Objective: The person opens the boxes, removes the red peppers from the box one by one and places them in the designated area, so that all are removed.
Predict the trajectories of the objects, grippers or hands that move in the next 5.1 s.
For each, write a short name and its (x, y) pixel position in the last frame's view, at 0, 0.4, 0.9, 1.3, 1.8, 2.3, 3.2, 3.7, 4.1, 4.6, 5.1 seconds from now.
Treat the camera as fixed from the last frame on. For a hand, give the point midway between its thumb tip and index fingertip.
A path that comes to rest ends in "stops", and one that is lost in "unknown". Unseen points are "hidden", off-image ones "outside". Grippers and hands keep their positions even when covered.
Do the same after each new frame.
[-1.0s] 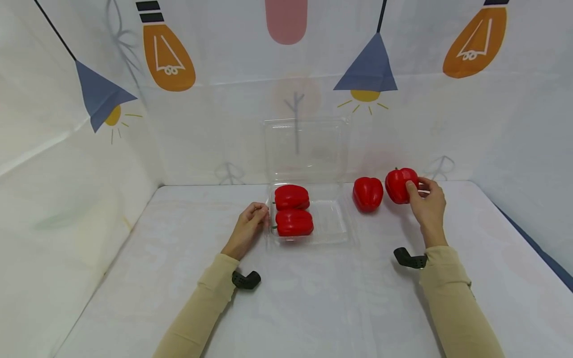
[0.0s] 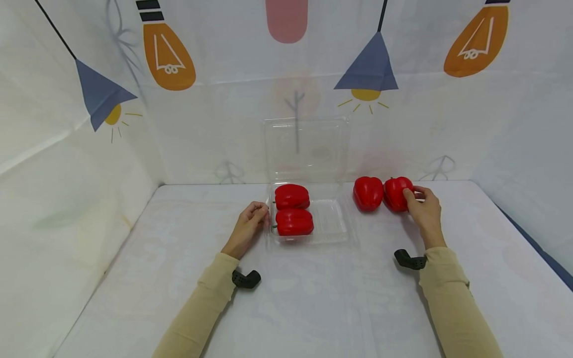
right hand: (417, 188) (415, 187) (415, 189) (416, 188) (420, 182) (416, 175) (387, 178) (369, 185) (358, 190) (341, 198) (328, 208)

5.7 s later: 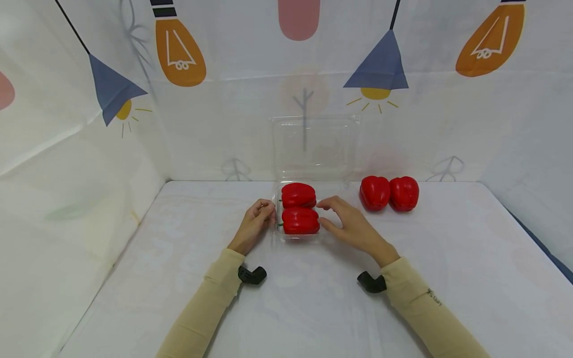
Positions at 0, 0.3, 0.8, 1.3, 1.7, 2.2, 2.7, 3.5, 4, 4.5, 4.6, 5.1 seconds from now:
red bell pepper: (301, 221) (301, 221) (300, 221) (300, 221) (300, 221) (300, 220) (300, 217) (301, 213) (309, 208) (326, 203) (329, 203) (339, 206)
right hand: (320, 218) (313, 222) (312, 221) (311, 221) (310, 221) (310, 221) (312, 216) (315, 211) (323, 207) (339, 206) (341, 206) (353, 209)

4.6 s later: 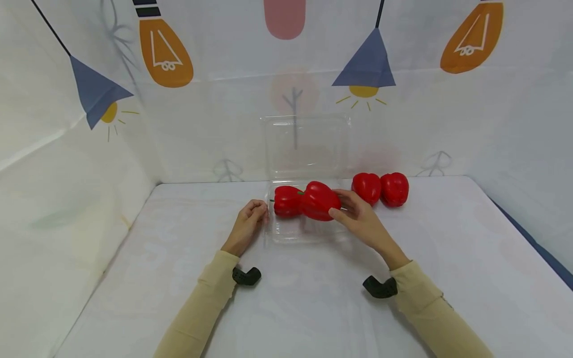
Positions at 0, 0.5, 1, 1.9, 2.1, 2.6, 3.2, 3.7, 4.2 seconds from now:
red bell pepper: (321, 201) (330, 204) (339, 205) (357, 204) (361, 205) (374, 206) (384, 209) (382, 214) (379, 216)
right hand: (333, 204) (344, 206) (353, 207) (372, 206) (375, 206) (389, 208) (398, 211) (396, 215) (393, 217)

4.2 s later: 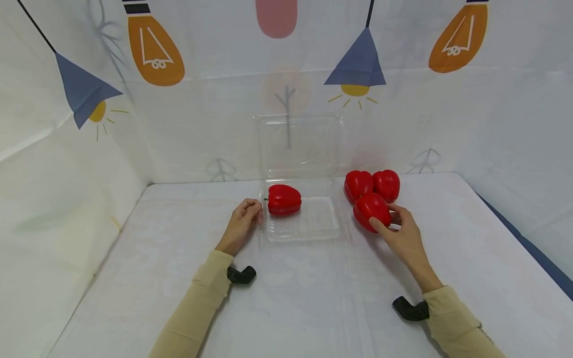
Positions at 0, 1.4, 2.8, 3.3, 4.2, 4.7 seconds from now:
right hand: (385, 214) (379, 218) (384, 211) (380, 209) (356, 211) (343, 211)

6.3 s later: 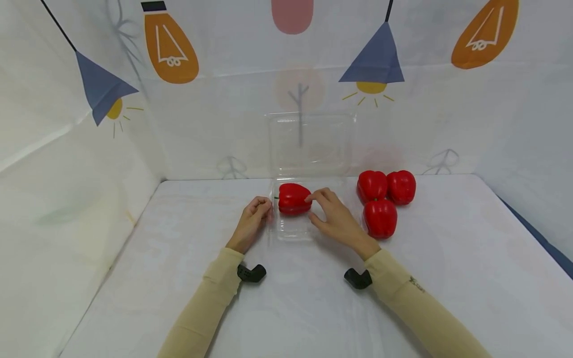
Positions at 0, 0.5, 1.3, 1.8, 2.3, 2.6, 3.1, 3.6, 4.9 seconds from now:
red bell pepper: (295, 198) (295, 198) (293, 199) (295, 201) (299, 201) (303, 200) (317, 198) (329, 197) (350, 198)
right hand: (309, 211) (293, 203) (285, 201) (287, 202) (293, 201) (299, 200) (313, 198) (324, 197) (347, 197)

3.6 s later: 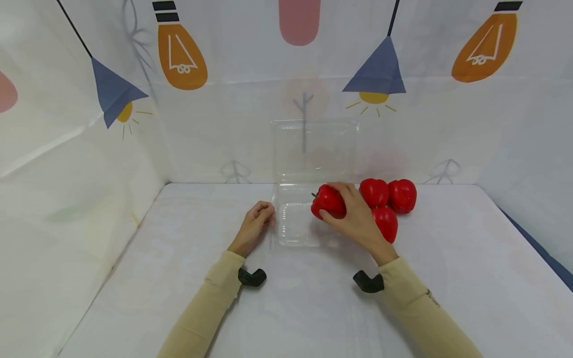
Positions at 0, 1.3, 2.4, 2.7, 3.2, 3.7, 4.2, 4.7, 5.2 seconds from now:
red bell pepper: (330, 203) (352, 204) (375, 196) (385, 195) (397, 194) (410, 196) (421, 200) (419, 211) (417, 218)
right hand: (326, 202) (348, 203) (376, 193) (389, 189) (401, 189) (419, 188) (429, 190) (428, 200) (426, 207)

